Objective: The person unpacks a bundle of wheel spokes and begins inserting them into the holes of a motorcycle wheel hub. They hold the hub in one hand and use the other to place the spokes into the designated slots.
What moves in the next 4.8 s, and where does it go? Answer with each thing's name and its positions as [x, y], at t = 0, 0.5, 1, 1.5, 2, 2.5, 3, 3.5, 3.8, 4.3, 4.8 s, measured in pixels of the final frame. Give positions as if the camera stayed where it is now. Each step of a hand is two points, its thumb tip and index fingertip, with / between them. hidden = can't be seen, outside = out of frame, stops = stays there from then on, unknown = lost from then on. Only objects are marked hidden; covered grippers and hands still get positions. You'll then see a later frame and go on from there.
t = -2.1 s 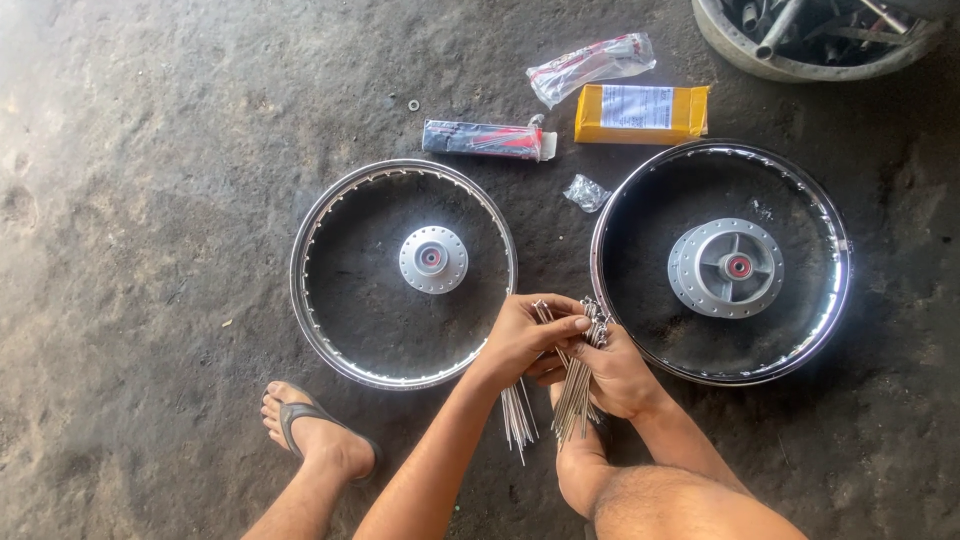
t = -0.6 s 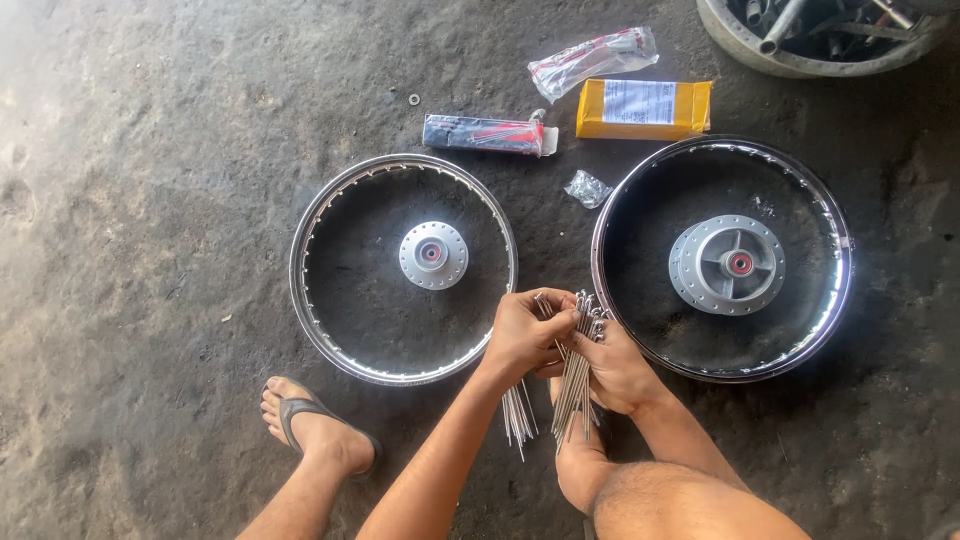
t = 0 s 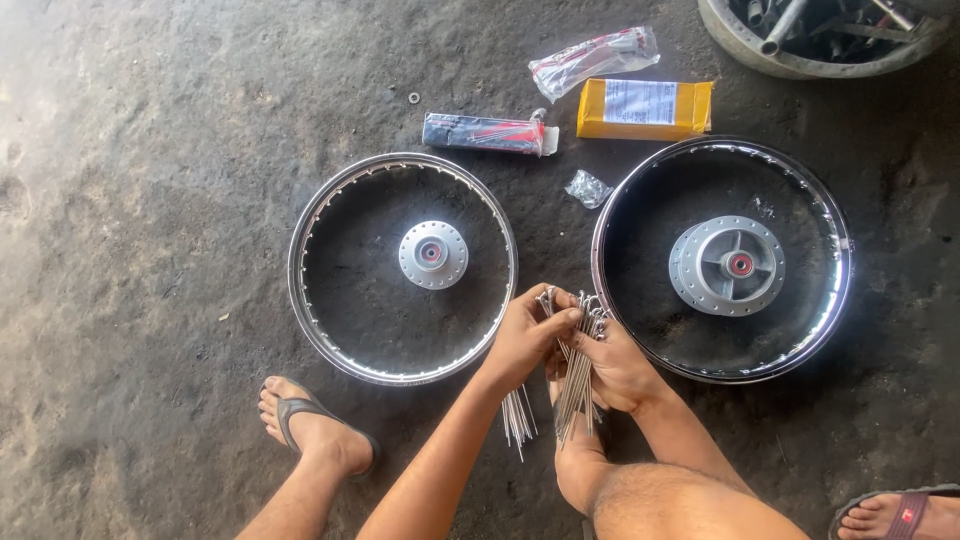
left hand: [577, 317]/[568, 309] [576, 314]/[569, 314] [574, 322]/[574, 315] [582, 326]/[575, 319] [579, 328]/[570, 321] [577, 328]/[570, 323] [571, 335]/[570, 322] [564, 323]/[565, 315] [567, 323]/[564, 311] [553, 318]/[548, 315] [561, 328]/[561, 318]
right hand: [562, 321]/[558, 330] [560, 330]/[557, 338] [556, 333]/[557, 341] [560, 337]/[556, 336] [565, 342]/[551, 320] [562, 345]/[556, 332] [549, 343]/[561, 349] [546, 336]/[553, 342] [544, 334]/[543, 343] [544, 334]/[541, 345] [546, 342]/[553, 348]

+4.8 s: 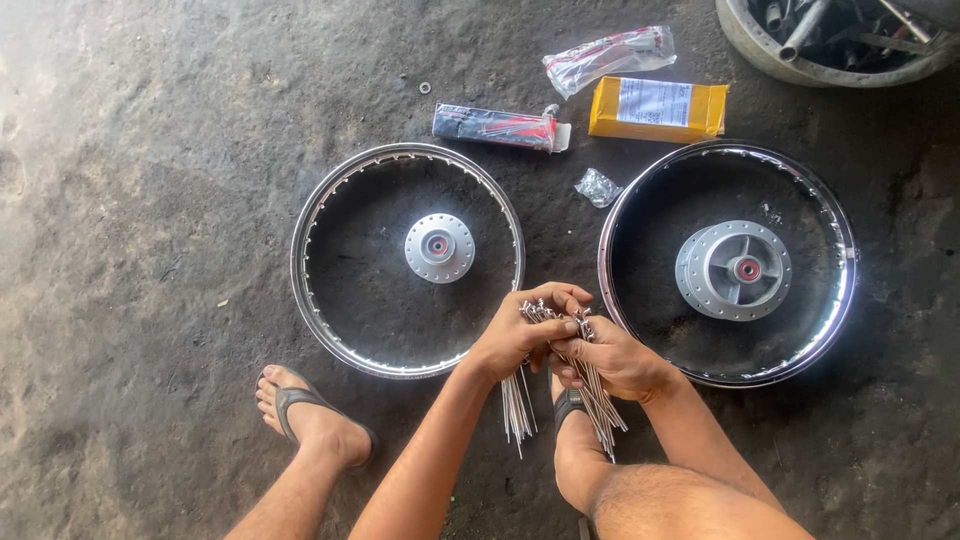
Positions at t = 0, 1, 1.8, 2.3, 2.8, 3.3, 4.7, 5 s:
bundle of metal spokes: [582, 374] [583, 374] [593, 348] [620, 313] [609, 297] [630, 353] [432, 368] [362, 425]
small silver wheel hub: [439, 247] [439, 247] [439, 247] [439, 247] [443, 263] [452, 265] [277, 428] outside
left hand: [576, 324]/[576, 314] [582, 328]/[582, 315] [535, 285]/[573, 275] [517, 296]/[559, 293] [417, 266]/[416, 276] [436, 261]/[430, 273] [322, 377]/[354, 341] outside/[281, 435]
right hand: [558, 338]/[565, 345] [555, 337]/[571, 334] [581, 289]/[571, 310] [636, 274]/[614, 310] [605, 271]/[589, 310] [634, 305]/[620, 321] [357, 352]/[386, 342] [312, 476]/[330, 435]

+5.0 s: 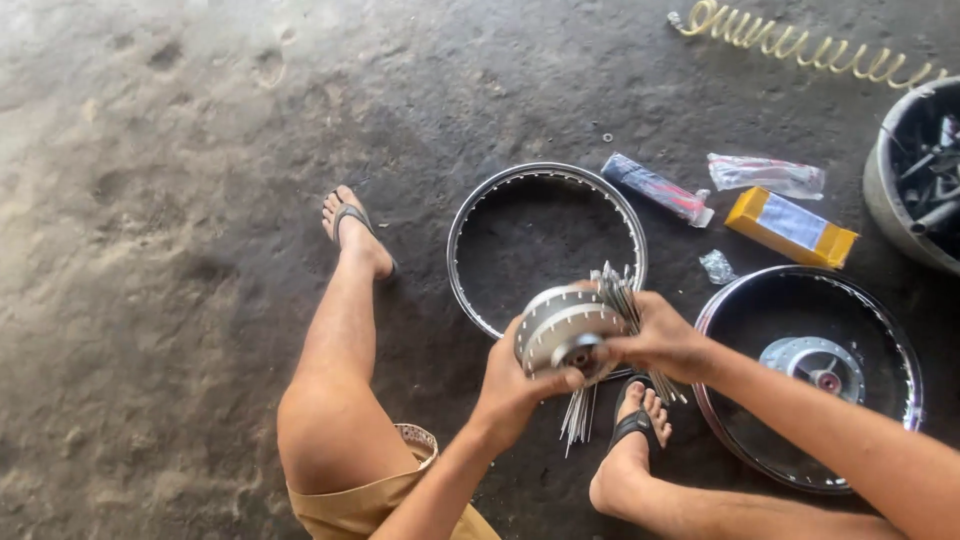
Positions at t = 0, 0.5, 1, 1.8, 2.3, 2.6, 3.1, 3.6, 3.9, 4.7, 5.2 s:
bundle of metal spokes: [634, 327] [627, 331] [629, 331] [632, 333] [631, 343] [631, 353] [628, 338] [631, 338] [634, 339] [628, 340] [634, 334]
small silver wheel hub: [570, 336] [544, 343] [550, 338] [549, 330] [531, 322] [568, 342] [584, 345] stops
left hand: [600, 385]/[567, 315] [569, 404]/[542, 312] [560, 370]/[541, 318] [544, 345]/[552, 329] [569, 376]/[516, 311] [592, 390]/[568, 348] [591, 385]/[611, 386] [596, 389]/[611, 390] [589, 386]/[579, 371] [594, 388]/[582, 363] [594, 379]/[546, 349]
right hand: [579, 352]/[591, 330] [601, 388]/[564, 310] [604, 324]/[575, 317] [603, 315]/[605, 337] [601, 290]/[593, 336] [597, 300]/[592, 347] [601, 300]/[567, 313] [592, 327]/[568, 315] [598, 329]/[573, 311] [589, 325]/[568, 316] [596, 327]/[574, 310]

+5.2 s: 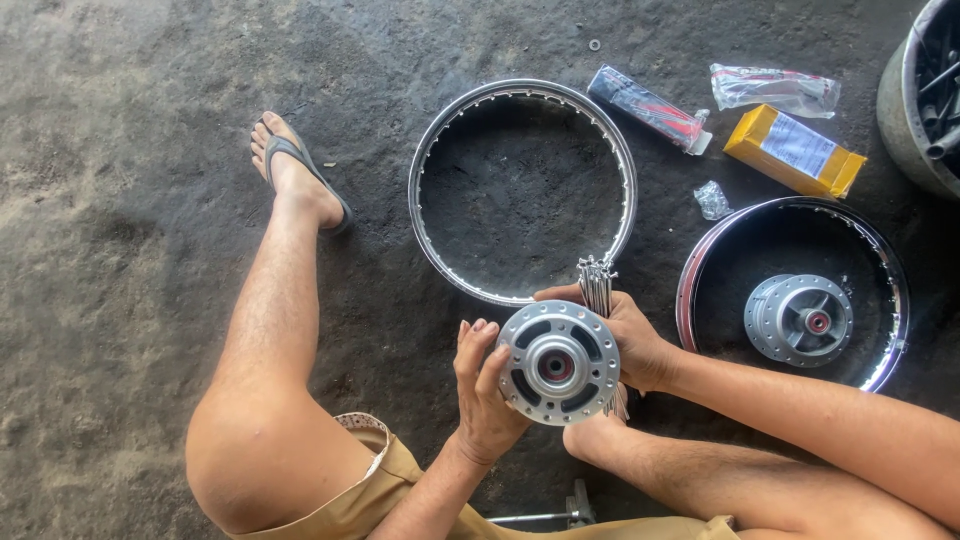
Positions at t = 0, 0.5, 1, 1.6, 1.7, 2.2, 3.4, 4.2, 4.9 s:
bundle of metal spokes: [603, 330] [603, 315] [604, 328] [604, 347] [602, 347] [601, 350] [686, 216] [634, 360] [617, 366]
small silver wheel hub: [557, 363] [563, 370] [568, 360] [570, 355] [566, 355] [562, 356] [535, 361] stops
single metal spoke: hidden hidden hidden hidden hidden hidden [600, 271] [573, 344] [564, 356]
left hand: [556, 372]/[506, 347] [556, 372]/[496, 340] [569, 379]/[496, 335] [565, 380]/[536, 334] [551, 378]/[529, 328] [551, 382]/[552, 331] [543, 382]/[524, 331] stops
right hand: [563, 321]/[540, 298] [568, 326]/[543, 303] [567, 325]/[543, 303] [559, 315]/[552, 312] [562, 314]/[557, 316] [560, 314]/[564, 329] [629, 221]/[625, 244] [584, 374]/[582, 354] [562, 381]/[562, 373]

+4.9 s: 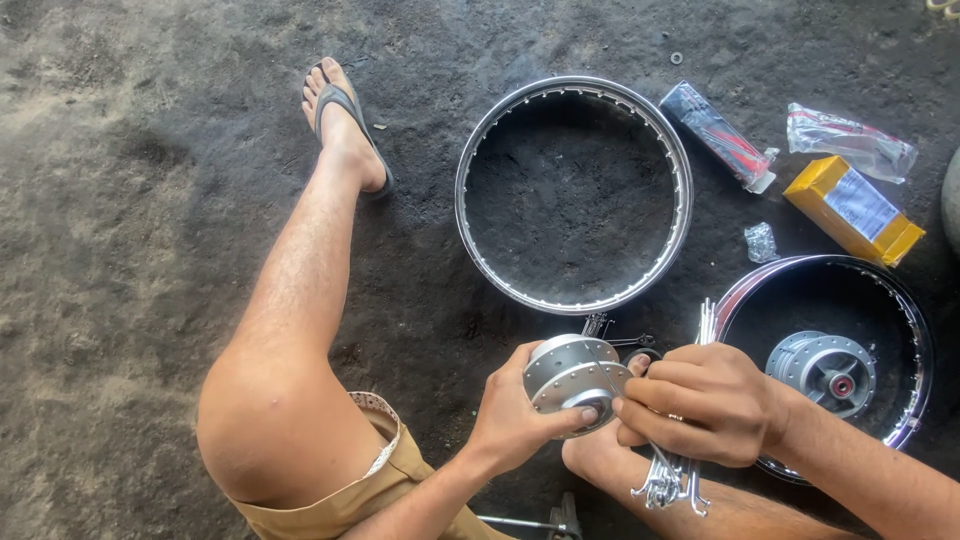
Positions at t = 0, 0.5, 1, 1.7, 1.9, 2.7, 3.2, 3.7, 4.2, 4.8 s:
bundle of metal spokes: [687, 420] [670, 414] [682, 419] [665, 402] [665, 398] [708, 407] [664, 380] [639, 323] [671, 363] [676, 370]
small silver wheel hub: [578, 384] [571, 378] [570, 381] [570, 383] [572, 385] [570, 378] [513, 327] [466, 300] [477, 304] [468, 301]
single metal spoke: [627, 396] [614, 385] [622, 396] [620, 381] [616, 370] [619, 359] [573, 322] [546, 300] [551, 305] [553, 297]
left hand: [589, 419]/[562, 349] [591, 415]/[558, 345] [588, 410]/[556, 347] [588, 406]/[557, 348] [585, 406]/[565, 355] [572, 397]/[559, 350] [544, 352]/[491, 306] [497, 316]/[432, 278] [508, 329]/[449, 280] [502, 319]/[439, 279]
right hand: [621, 422]/[623, 414] [619, 396]/[607, 384] [627, 410]/[613, 388] [616, 390]/[612, 370] [621, 388]/[607, 363] [645, 392]/[631, 370] [649, 367]/[648, 360] [606, 339]/[610, 346] [623, 332]/[597, 333] [635, 318]/[633, 361]

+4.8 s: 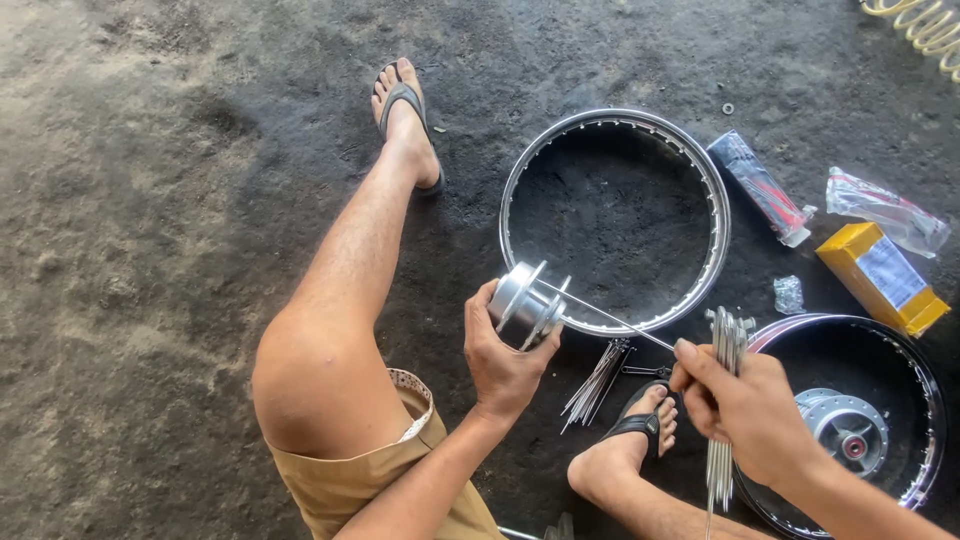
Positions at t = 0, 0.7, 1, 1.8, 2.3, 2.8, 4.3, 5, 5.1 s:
bundle of metal spokes: [725, 402] [713, 351] [725, 383] [755, 388] [717, 398] [765, 337] [726, 316] stops
small silver wheel hub: [526, 306] [525, 303] [533, 310] [557, 320] [534, 308] [548, 319] [592, 353] [614, 366] [612, 368]
single metal spoke: [607, 315] [609, 312] [611, 316] [638, 331] [611, 318] [626, 306] [670, 353] [663, 363] [661, 358]
left hand: [556, 328]/[503, 280] [551, 328]/[503, 278] [562, 336]/[513, 284] [581, 354]/[543, 296] [565, 333]/[512, 289] [578, 342]/[528, 299] [616, 375]/[571, 323] [630, 394]/[605, 339] [629, 394]/[603, 339]
right hand: [688, 347]/[681, 389] [678, 354]/[682, 355] [678, 376]/[679, 333] [704, 373]/[709, 353] [675, 335]/[653, 374] [720, 322]/[705, 311] [705, 345]/[714, 317] [684, 378]/[673, 371] [681, 379]/[672, 371]

